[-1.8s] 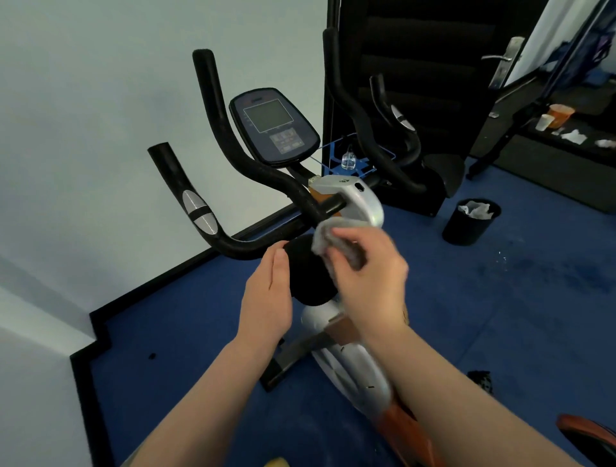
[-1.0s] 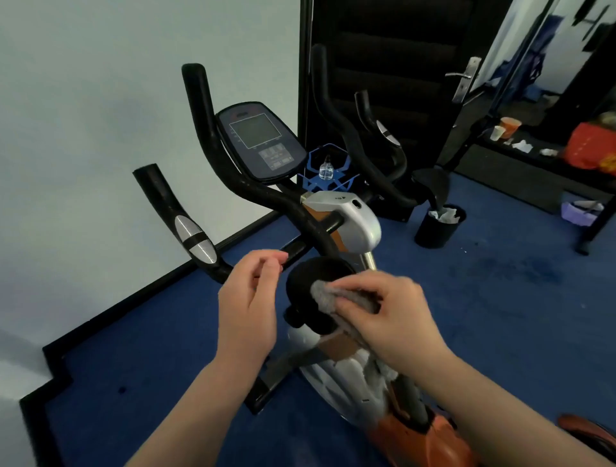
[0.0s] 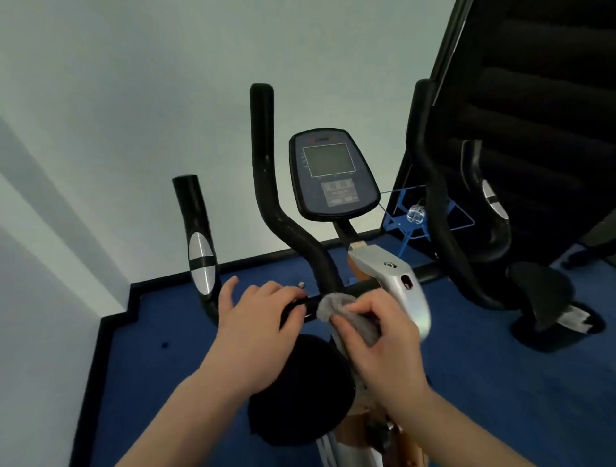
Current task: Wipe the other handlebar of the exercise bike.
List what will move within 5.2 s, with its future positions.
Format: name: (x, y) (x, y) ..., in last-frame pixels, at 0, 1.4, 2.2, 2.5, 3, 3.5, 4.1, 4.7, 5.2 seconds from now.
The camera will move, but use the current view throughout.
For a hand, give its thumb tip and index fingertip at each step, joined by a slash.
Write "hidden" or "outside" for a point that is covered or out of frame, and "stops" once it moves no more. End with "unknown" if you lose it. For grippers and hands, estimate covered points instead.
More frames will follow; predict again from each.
gray cleaning rag: (346, 317) (317, 280) (280, 233) (294, 244) (263, 202) (259, 164) (274, 113) (280, 157) (278, 182)
left hand: (300, 297)/(310, 288) (295, 296)/(310, 285) (292, 292)/(304, 282) (196, 191)/(199, 169) (213, 185)/(213, 172) (215, 191)/(213, 173) (214, 194)/(213, 174) (218, 196)/(214, 179) (219, 201)/(213, 180)
right hand: (335, 315)/(348, 316) (312, 285)/(319, 282) (267, 225)/(287, 224) (281, 242)/(291, 238) (254, 194)/(268, 196) (254, 162)/(266, 162) (263, 80)/(267, 79) (282, 123)/(278, 122) (262, 167)/(261, 166)

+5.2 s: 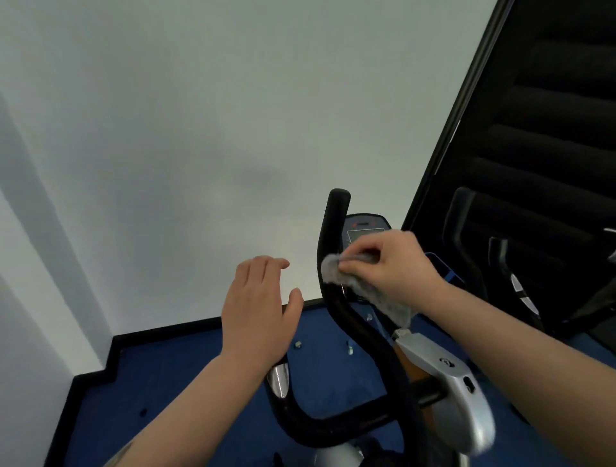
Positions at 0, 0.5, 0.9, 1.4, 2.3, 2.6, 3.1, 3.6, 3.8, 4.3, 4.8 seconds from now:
gray cleaning rag: (356, 281) (313, 253) (308, 265) (389, 378) (430, 389) (422, 376) (427, 349) (373, 423) (354, 427) (295, 431) (266, 343)
left hand: (290, 291)/(283, 269) (285, 295)/(284, 265) (281, 296)/(283, 267) (341, 362)/(344, 327) (387, 438)/(383, 413) (388, 442)/(382, 415) (382, 463)/(376, 420) (310, 421)/(288, 373) (298, 412)/(282, 368) (265, 343)/(270, 313) (242, 273)/(266, 267)
right hand: (340, 265)/(339, 263) (310, 264)/(306, 265) (302, 269)/(303, 271) (381, 390)/(377, 384) (424, 387)/(414, 376) (420, 374)/(411, 380) (429, 330)/(417, 325) (382, 435)/(358, 409) (347, 429)/(327, 403) (285, 425)/(289, 399) (270, 344)/(285, 340)

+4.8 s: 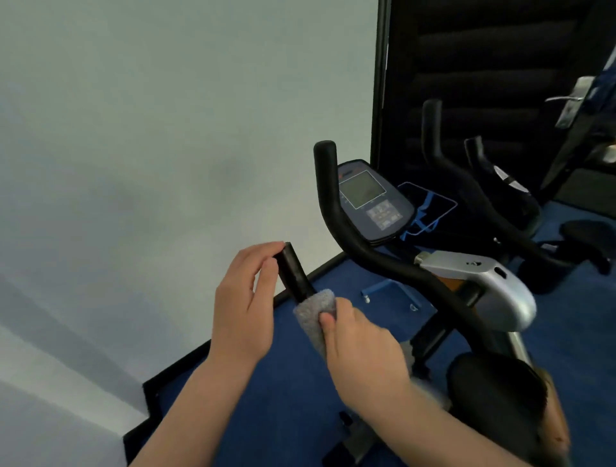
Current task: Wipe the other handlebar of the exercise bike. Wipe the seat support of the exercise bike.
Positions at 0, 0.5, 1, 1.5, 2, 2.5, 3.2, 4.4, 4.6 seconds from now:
gray cleaning rag: (315, 315) (285, 272) (301, 274) (288, 263) (323, 322) (400, 362) (349, 345) hidden hidden
left hand: (266, 259)/(285, 245) (243, 243)/(271, 242) (256, 253)/(275, 238) (262, 248)/(291, 243) (298, 271)/(306, 243) (315, 288)/(318, 271) (316, 294)/(314, 262) outside unknown
right hand: (321, 314)/(329, 306) (281, 267)/(294, 263) (313, 275)/(312, 262) (276, 266)/(298, 275) (308, 340)/(346, 328) (409, 386)/(383, 357) (329, 359)/(356, 343) unknown

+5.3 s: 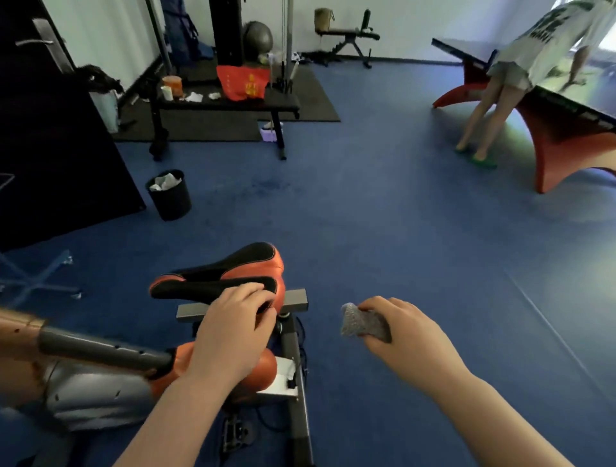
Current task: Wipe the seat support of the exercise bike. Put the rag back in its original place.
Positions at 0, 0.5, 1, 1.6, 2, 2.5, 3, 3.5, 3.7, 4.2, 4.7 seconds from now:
gray cleaning rag: (364, 323) (396, 209) (357, 159) (286, 115) (244, 94) (161, 94) (76, 94) outside outside outside outside
left hand: (272, 305)/(276, 291) (325, 231)/(320, 226) (313, 187)/(305, 188) (245, 133)/(239, 136) (211, 118)/(203, 122) (125, 123)/(117, 128) (32, 115)/(25, 119) outside outside outside outside
right hand: (363, 328)/(357, 308) (394, 215)/(391, 201) (357, 163)/(351, 154) (288, 119)/(281, 112) (246, 96)/(238, 91) (165, 98)/(156, 94) (79, 97)/(68, 92) outside outside outside outside

